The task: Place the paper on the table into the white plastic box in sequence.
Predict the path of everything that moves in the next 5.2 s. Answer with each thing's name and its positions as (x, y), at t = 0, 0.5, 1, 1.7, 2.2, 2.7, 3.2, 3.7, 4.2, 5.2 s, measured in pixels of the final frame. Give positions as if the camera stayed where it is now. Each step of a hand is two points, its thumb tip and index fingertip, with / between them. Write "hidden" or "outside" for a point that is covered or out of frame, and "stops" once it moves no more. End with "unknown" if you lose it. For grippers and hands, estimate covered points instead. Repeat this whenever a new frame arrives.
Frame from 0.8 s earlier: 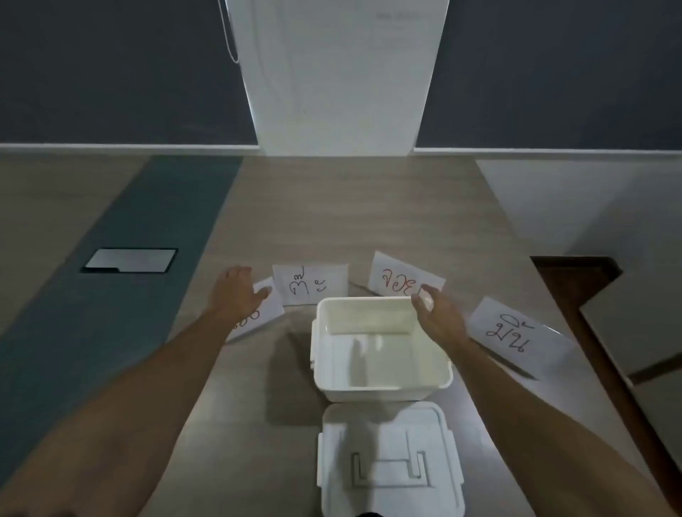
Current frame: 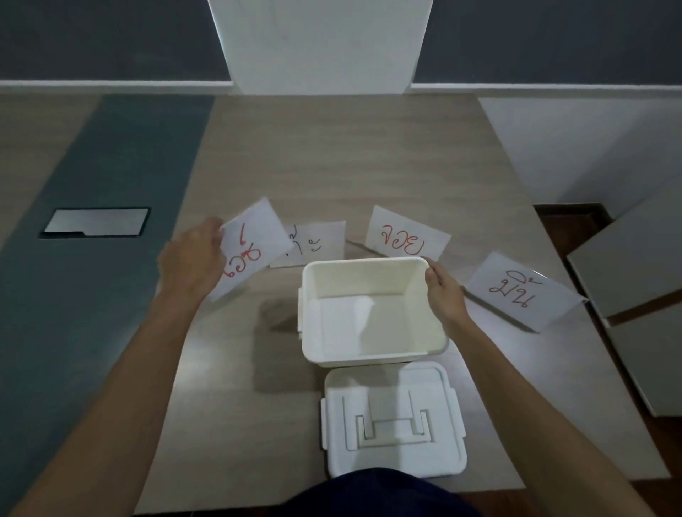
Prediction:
name card with red writing (เอย์): (245, 247) (384, 319) (384, 353) hidden hidden hidden hidden hidden hidden hidden
name card with dark writing (ต๊ะ): (308, 243) (308, 243) (308, 243) (307, 244) (320, 201) (369, 314) (374, 343) (374, 339) (374, 339) hidden
name card with red writing (จอย): (406, 237) (406, 237) (406, 237) (406, 237) (406, 237) (406, 237) (406, 237) (399, 235) (394, 192) (362, 336)
white plastic box: (372, 311) (369, 310) (371, 308) (369, 301) (372, 301) (372, 304) (372, 304) (380, 297) (382, 290) (385, 294)
left hand: (215, 228)/(216, 232) (364, 303)/(372, 298) (383, 316)/(366, 345) (309, 216)/(302, 222) (318, 181)/(305, 187) (381, 298)/(371, 301) (383, 300)/(369, 313) (306, 292)/(302, 269) (307, 285)/(307, 262) (306, 284)/(307, 262)
right hand: (430, 272)/(419, 259) (427, 272)/(418, 258) (428, 270)/(420, 255) (428, 267)/(419, 253) (429, 267)/(418, 253) (429, 266)/(420, 253) (427, 267)/(417, 253) (411, 229)/(417, 211) (424, 190)/(420, 181) (377, 312)/(390, 340)

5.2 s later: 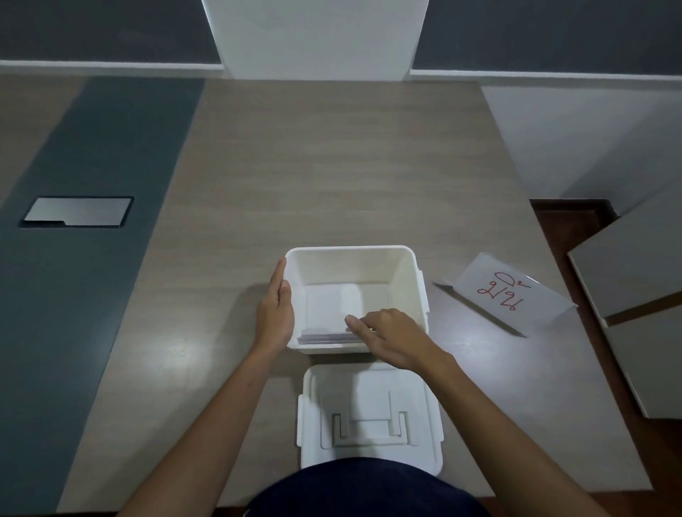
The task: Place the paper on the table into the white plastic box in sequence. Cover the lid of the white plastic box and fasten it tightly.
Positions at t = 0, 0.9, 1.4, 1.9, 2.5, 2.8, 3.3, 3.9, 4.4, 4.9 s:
name card with red writing (มิ้น): (513, 294) (510, 293) (446, 215) (351, 305) (340, 331) (350, 328) (350, 328) hidden hidden hidden
white plastic box lid: (370, 420) (370, 420) (370, 420) (370, 420) (370, 420) (370, 420) (366, 421) (368, 379) (352, 298) (351, 281)
white plastic box: (356, 298) (371, 302) (364, 301) (358, 302) (358, 305) (357, 310) (357, 310) (357, 310) (357, 310) (351, 333)
left hand: (282, 283)/(284, 259) (290, 262)/(290, 244) (288, 268)/(286, 250) (284, 280)/(283, 259) (284, 280)/(283, 258) (249, 299)/(259, 300) (317, 398)/(305, 394) (302, 383)/(270, 359) (306, 284)/(276, 268) (307, 264)/(291, 273)
right hand: (351, 315)/(367, 343) (517, 280)/(520, 270) (473, 207)/(472, 199) (362, 292)/(358, 287) (340, 313)/(343, 324) (402, 292)/(397, 283) (418, 397)/(433, 394) (437, 373)/(461, 355) (394, 279)/(419, 272) (391, 271)/(421, 268)

